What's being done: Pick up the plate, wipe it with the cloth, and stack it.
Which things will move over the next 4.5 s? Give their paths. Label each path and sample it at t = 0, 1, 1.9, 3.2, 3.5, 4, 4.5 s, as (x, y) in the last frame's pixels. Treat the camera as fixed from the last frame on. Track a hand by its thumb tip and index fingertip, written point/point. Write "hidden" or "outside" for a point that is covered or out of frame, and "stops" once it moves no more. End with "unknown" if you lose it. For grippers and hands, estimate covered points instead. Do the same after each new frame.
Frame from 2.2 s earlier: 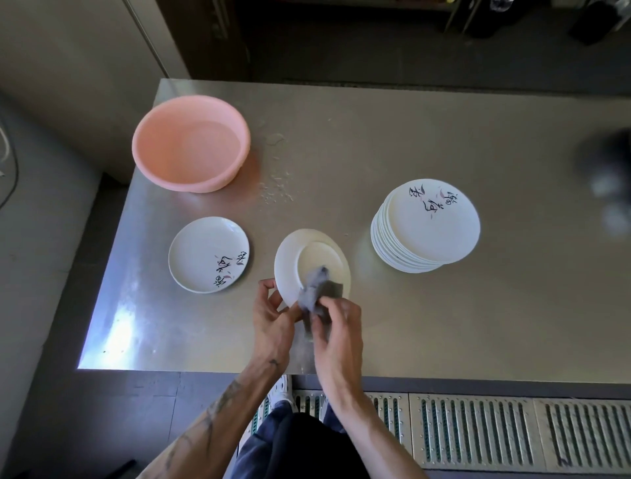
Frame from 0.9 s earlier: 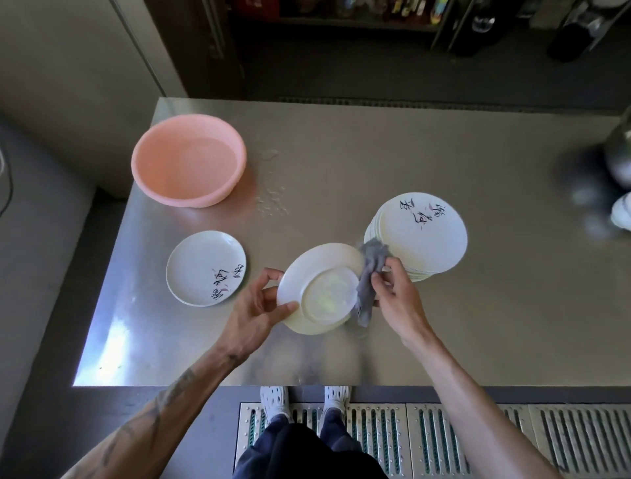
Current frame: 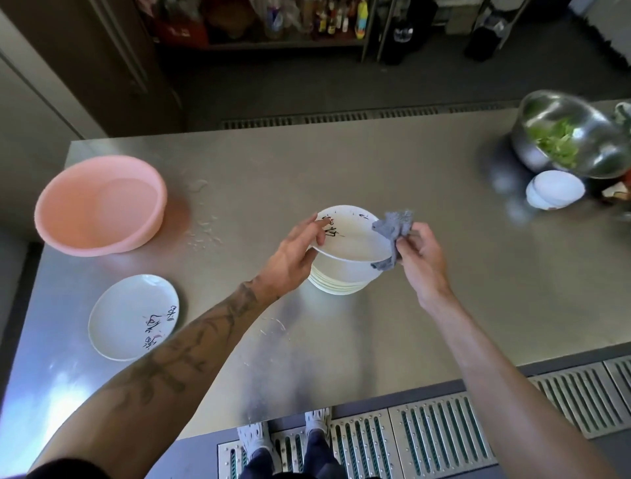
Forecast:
gray cloth: (392, 233) (403, 233) (251, 307) (263, 330) (253, 340) (263, 328) (251, 320)
white plate with calligraphy: (133, 316) (133, 316) (139, 314) (268, 339) (271, 339) stops
left hand: (303, 250)/(320, 243) (330, 281)/(319, 222) (117, 330)/(98, 310) (223, 341)/(234, 319) (248, 366)/(233, 319) (253, 375)/(235, 319) (256, 371)/(234, 317)
right hand: (400, 240)/(397, 230) (411, 239)/(408, 231) (261, 305)/(253, 302) (280, 346)/(272, 336) (262, 350)/(263, 345) (270, 344)/(268, 326) (252, 343)/(248, 324)

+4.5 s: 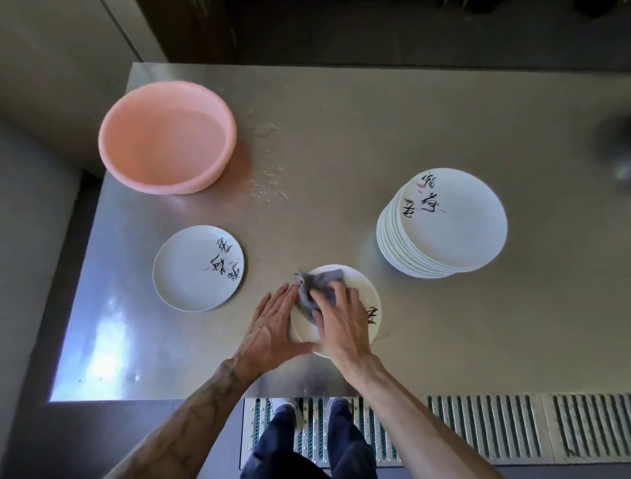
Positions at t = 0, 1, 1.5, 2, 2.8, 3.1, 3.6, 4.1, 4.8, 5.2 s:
gray cloth: (315, 289) (340, 288) (338, 327) (324, 290) (354, 328) (370, 312) (387, 310) (310, 293) (288, 265) (365, 255)
white plate with calligraphy: (336, 310) (337, 314) (339, 316) (338, 317) (340, 318) (343, 319) (346, 315) (331, 350) (313, 378) (316, 329)
left hand: (318, 345)/(296, 283) (320, 349)/(298, 283) (323, 350)/(299, 285) (322, 350)/(299, 285) (323, 354)/(301, 286) (327, 359)/(321, 306) (322, 343)/(325, 317) (310, 336)/(314, 313) (292, 339)/(295, 308) (286, 317)/(285, 296)
right hand: (314, 314)/(312, 293) (341, 313)/(342, 293) (338, 351)/(338, 331) (325, 312)/(321, 292) (354, 355)/(356, 339) (374, 332)/(370, 322) (394, 317)/(390, 310) (327, 307)/(318, 290) (311, 280)/(299, 258) (378, 268)/(370, 257)

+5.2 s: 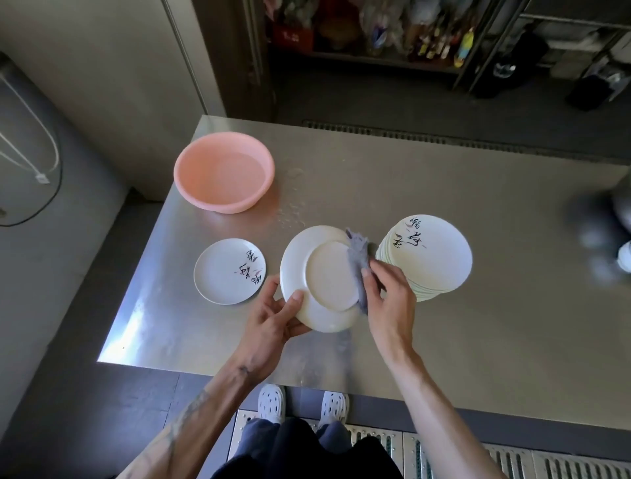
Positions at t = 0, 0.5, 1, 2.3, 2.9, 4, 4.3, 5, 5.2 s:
gray cloth: (359, 263) (339, 280) (343, 280) (349, 275) (341, 271) (475, 241) stops
white plate with calligraphy: (324, 278) (316, 263) (316, 267) (320, 255) (321, 257) (429, 247) (438, 253) (433, 248) (432, 249)
left hand: (302, 292)/(302, 280) (302, 281)/(299, 270) (302, 288)/(298, 279) (307, 272)/(304, 267) (304, 275)/(301, 269) (396, 240)/(403, 236) (421, 253)/(419, 246) (419, 271)/(418, 236) (414, 276)/(416, 239)
right hand: (367, 272)/(363, 265) (342, 299)/(341, 279) (350, 297)/(348, 284) (352, 290)/(351, 278) (348, 287)/(346, 272) (489, 247)/(478, 237) (488, 252)/(481, 245) (481, 253)/(472, 247) (481, 253)/(475, 246)

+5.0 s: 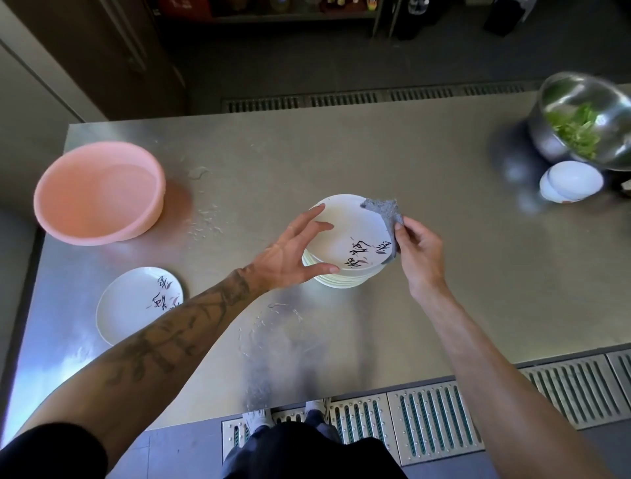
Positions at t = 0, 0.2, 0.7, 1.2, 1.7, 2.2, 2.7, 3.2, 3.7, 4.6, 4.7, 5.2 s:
gray cloth: (386, 220) (387, 221) (412, 219) (338, 235) (252, 293) (239, 306) (236, 328) (237, 313) (253, 304) (237, 339) (246, 337) (227, 320)
white plate with calligraphy: (139, 305) (139, 305) (139, 305) (139, 305) (146, 306) (250, 327) stops
left hand: (334, 266)/(329, 225) (333, 271)/(329, 227) (335, 269)/(328, 229) (276, 277)/(275, 260) (149, 331)/(121, 301) (245, 358)/(224, 312) (244, 363)/(215, 311) stops
right hand: (398, 227)/(388, 223) (398, 228)/(389, 222) (427, 223)/(415, 224) (354, 237)/(343, 235) (264, 291)/(256, 284) (252, 308)/(244, 303) (242, 353)/(232, 333) (239, 333)/(234, 312) (263, 324)/(254, 300) (241, 362)/(237, 340) (252, 359)/(248, 337) (225, 342)/(215, 327)

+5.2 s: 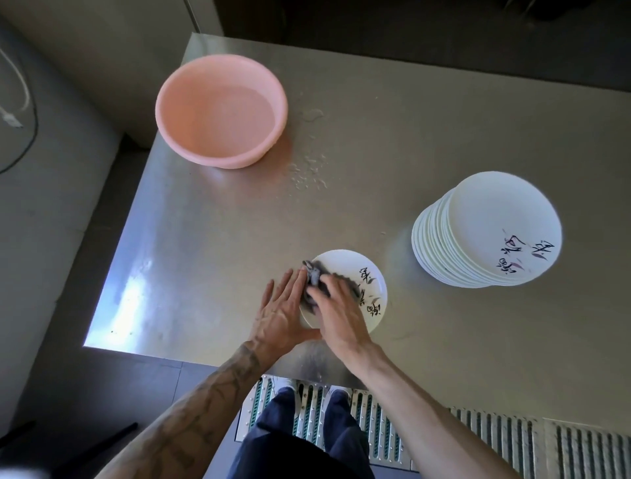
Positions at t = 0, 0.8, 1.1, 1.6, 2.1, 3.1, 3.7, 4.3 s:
gray cloth: (320, 282) (319, 297) (368, 296) (404, 283) (345, 269) (381, 242) (378, 280) (409, 251)
white plate with calligraphy: (343, 294) (345, 294) (348, 296) (358, 281) (380, 326) (387, 332) (381, 270) (398, 303)
left hand: (330, 334)/(302, 268) (331, 336)/(302, 269) (331, 338)/(315, 277) (315, 309)/(341, 291) (347, 319)/(348, 318) (337, 327)/(330, 302) (341, 290)/(328, 272) (353, 312)/(337, 287)
right hand: (313, 304)/(306, 286) (324, 324)/(317, 302) (383, 322)/(378, 300) (420, 297)/(417, 276) (375, 293)/(359, 263) (410, 267)/(397, 234) (378, 316)/(381, 277) (435, 265)/(423, 229)

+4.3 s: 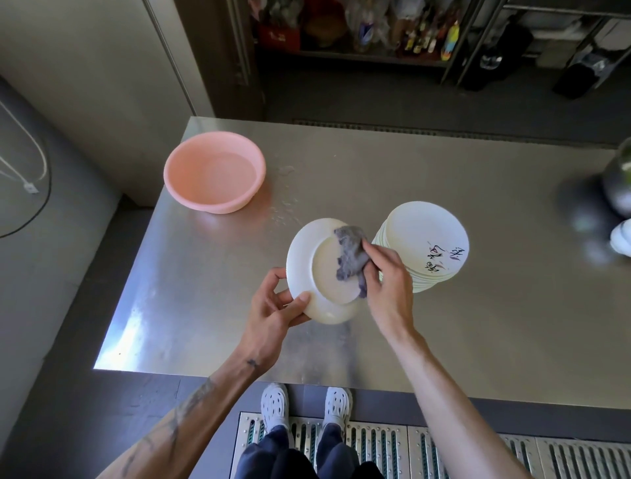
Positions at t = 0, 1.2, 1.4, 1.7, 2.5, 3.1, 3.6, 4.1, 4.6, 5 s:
gray cloth: (351, 255) (323, 280) (349, 278) (395, 267) (467, 243) (466, 237) (466, 245) (482, 251) (474, 286) (444, 302)
white plate with calligraphy: (328, 271) (325, 257) (329, 266) (357, 258) (433, 229) (431, 228) (427, 235) stops
left hand: (311, 294)/(301, 280) (312, 290)/(301, 273) (312, 289)/(303, 277) (324, 280)/(325, 269) (392, 243)/(412, 217) (421, 261)/(418, 211) (423, 269)/(412, 226) (422, 271)/(412, 231) (421, 276)/(411, 230) (413, 249)/(390, 218)
right hand: (369, 262)/(359, 239) (327, 300)/(329, 278) (358, 294)/(361, 273) (413, 268)/(398, 254) (484, 251)/(483, 228) (484, 242)/(479, 222) (488, 248)/(478, 231) (509, 253)/(502, 235) (494, 288)/(485, 274) (476, 261)/(468, 260)

